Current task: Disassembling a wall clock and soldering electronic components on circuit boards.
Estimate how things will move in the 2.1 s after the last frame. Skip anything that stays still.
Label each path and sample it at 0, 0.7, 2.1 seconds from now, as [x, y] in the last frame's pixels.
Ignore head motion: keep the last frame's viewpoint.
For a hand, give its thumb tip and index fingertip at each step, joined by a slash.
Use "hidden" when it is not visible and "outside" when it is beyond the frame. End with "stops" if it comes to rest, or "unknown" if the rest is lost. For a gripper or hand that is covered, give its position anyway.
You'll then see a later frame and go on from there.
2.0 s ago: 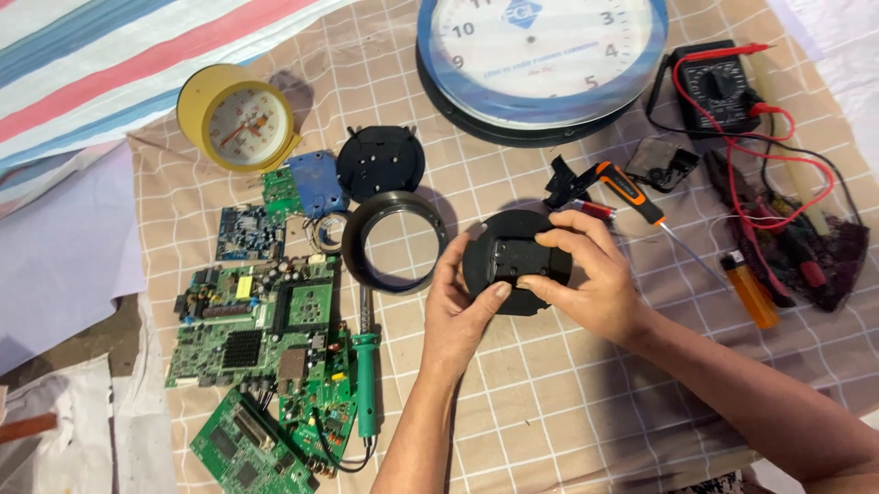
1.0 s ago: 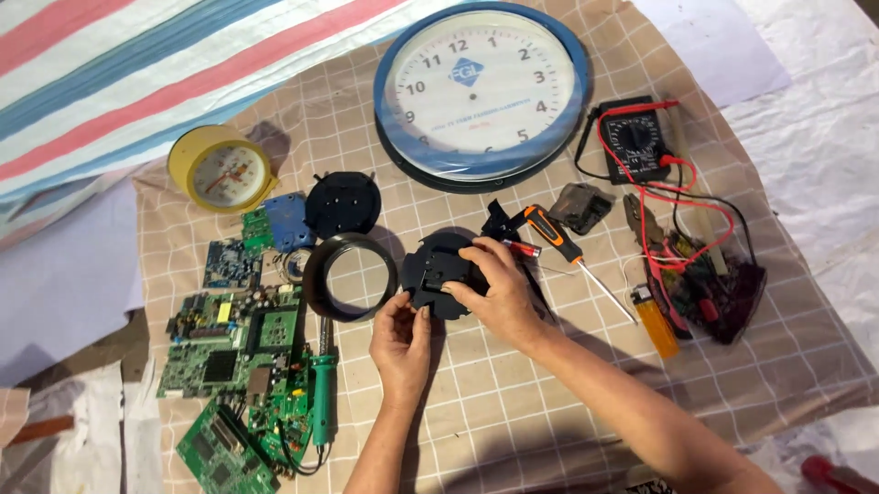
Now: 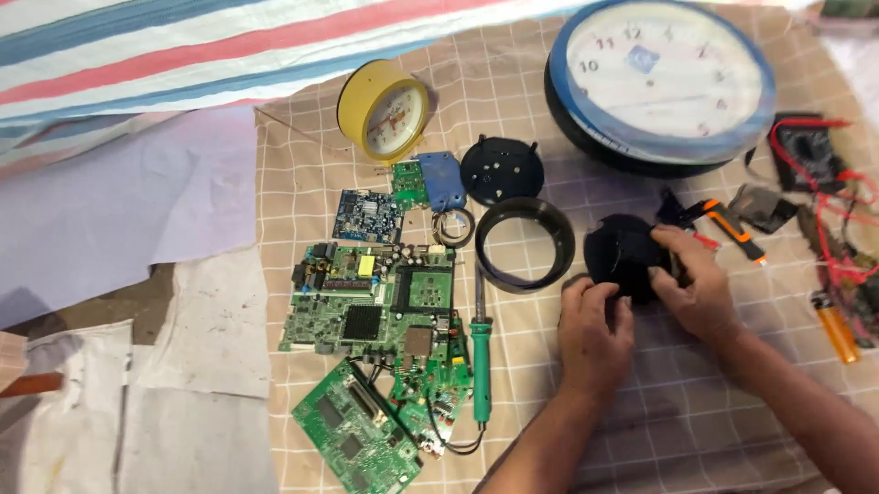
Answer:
green-handled soldering iron: [481, 349] [477, 320] [682, 396]
left hand: [623, 307]/[613, 289] [541, 342]/[537, 337] [670, 430]/[663, 434]
right hand: [656, 278]/[657, 240] [645, 268]/[654, 247] [754, 330]/[767, 305]

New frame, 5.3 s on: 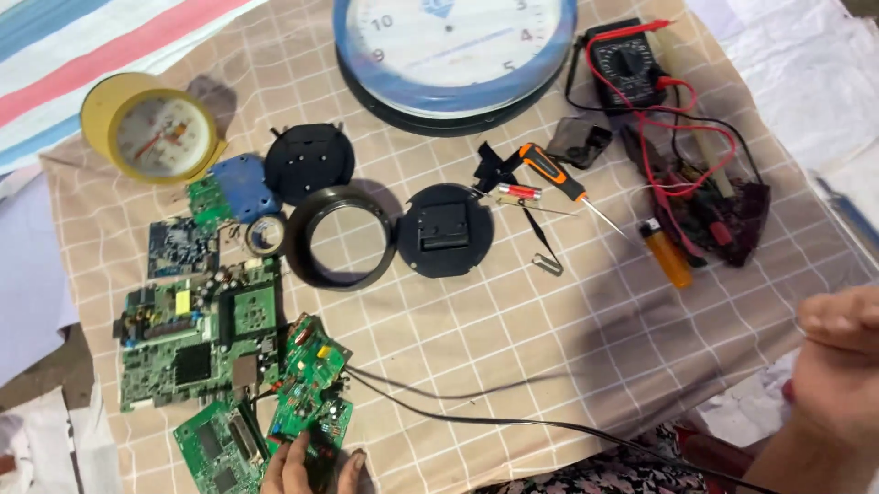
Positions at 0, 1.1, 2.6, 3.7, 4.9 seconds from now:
black round clock back plate with movement: [444, 229] [444, 229] [444, 229] [444, 229] [451, 264]
green-handled soldering iron: hidden [720, 325] [665, 291] [709, 291] [749, 313]
small notched green circuit board: [310, 417] [317, 420] outside [630, 252] [600, 255]
left hand: [304, 456]/[309, 443] [346, 462]/[312, 456] outside [631, 288]/[582, 213] [456, 314]/[419, 285]
right hand: outside/[876, 323] [697, 317]/[680, 279] [689, 300]/[665, 270] [664, 292]/[696, 251] [748, 306]/[730, 281]

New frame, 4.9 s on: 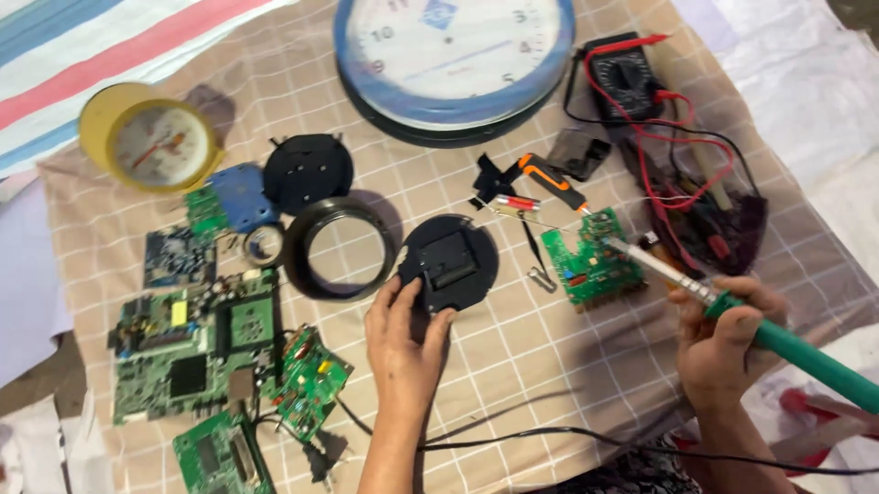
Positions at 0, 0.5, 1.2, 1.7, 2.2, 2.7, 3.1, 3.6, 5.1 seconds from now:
green-handled soldering iron: [749, 321] [762, 337] [755, 327] [759, 312] [731, 306] [746, 273] [625, 337] [572, 343] [536, 278]
left hand: [451, 314]/[414, 284] [435, 369]/[416, 344] [453, 312]/[415, 277] [449, 303]/[419, 280] [447, 301]/[417, 280] [444, 297]/[420, 280] [443, 296]/[428, 285] stops
right hand: [749, 315]/[730, 288] [737, 318]/[726, 298] [726, 305]/[720, 289] [726, 283]/[717, 275] [710, 279]/[706, 272] [784, 288]/[752, 307] [576, 327]/[576, 307] [531, 333]/[528, 310] [473, 263]/[473, 255]

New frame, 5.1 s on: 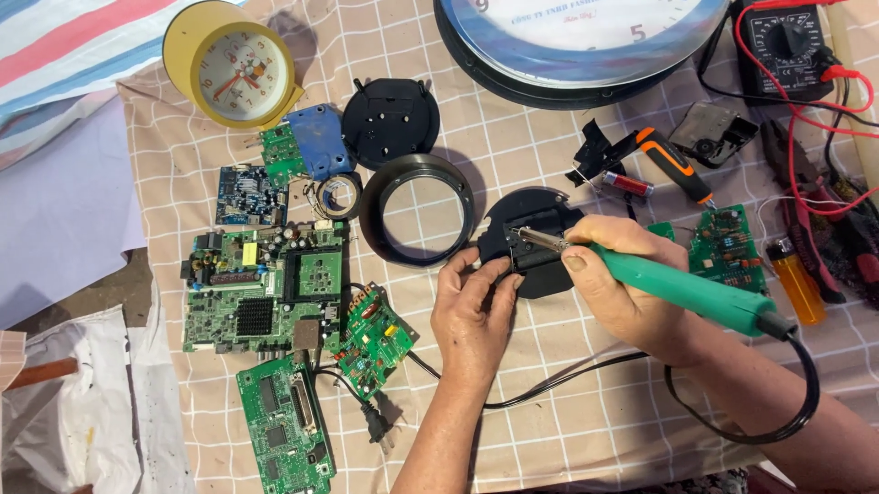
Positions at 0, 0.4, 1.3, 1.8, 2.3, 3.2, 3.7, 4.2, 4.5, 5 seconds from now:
green-handled soldering iron: [643, 274] [638, 272] outside outside [852, 323] [733, 253] [718, 256] [864, 267] outside outside
right hand: [566, 248]/[567, 238] [563, 247]/[564, 237] outside [867, 295]/[856, 288] [795, 291]/[780, 262] [672, 231]/[652, 220] [654, 225]/[642, 229] [777, 228]/[768, 219] outside outside/[867, 248]

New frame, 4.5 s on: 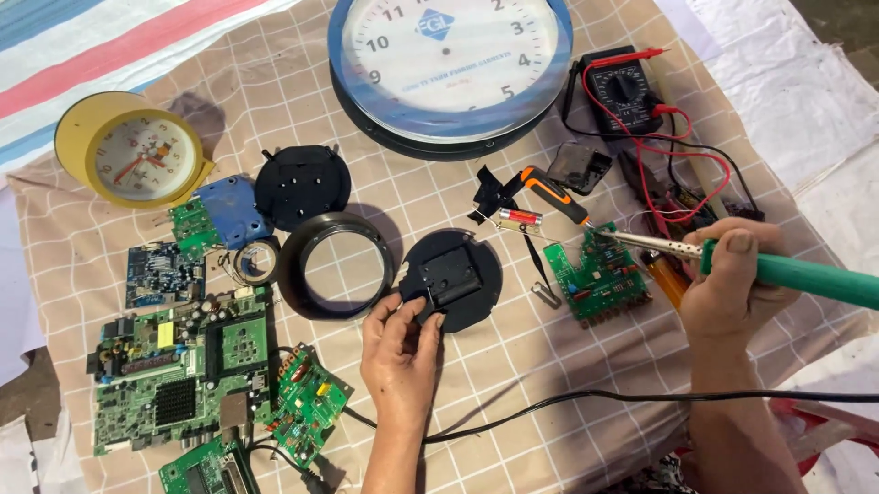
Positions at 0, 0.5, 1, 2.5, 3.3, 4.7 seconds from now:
green-handled soldering iron: [762, 269] [754, 272] [735, 259] [534, 309] [524, 318] [743, 369]
right hand: [742, 235]/[713, 243] [717, 246]/[699, 254] [708, 234]/[692, 245] [472, 288]/[469, 292] [468, 309]/[470, 296] [713, 340]/[709, 330]

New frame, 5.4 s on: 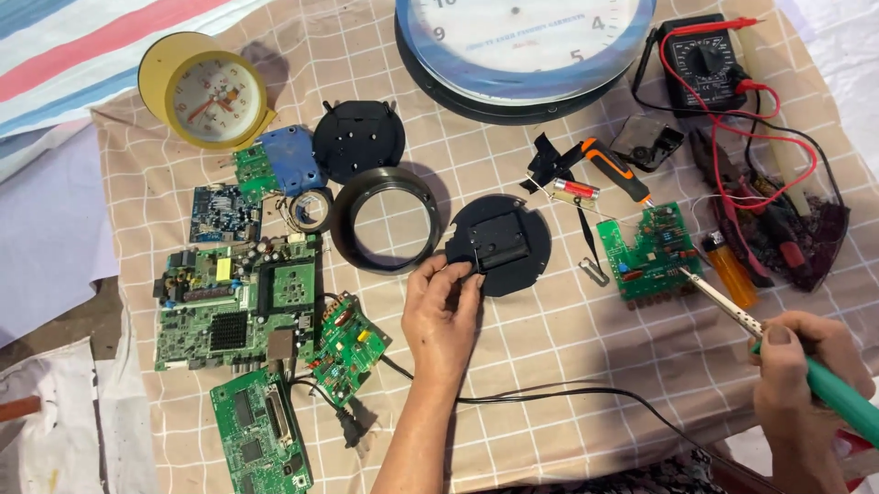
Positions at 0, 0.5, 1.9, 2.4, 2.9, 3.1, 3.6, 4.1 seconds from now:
green-handled soldering iron: [808, 370] [806, 371] [688, 306] [670, 307] [664, 307] [663, 305] [816, 362] [806, 335]
right hand: [785, 335]/[778, 330] [781, 335]/[779, 330] [640, 278]/[625, 268] [626, 267]/[611, 269] [623, 266]/[610, 269] [622, 266]/[609, 272] [784, 322]/[772, 315] [773, 295]/[762, 287]

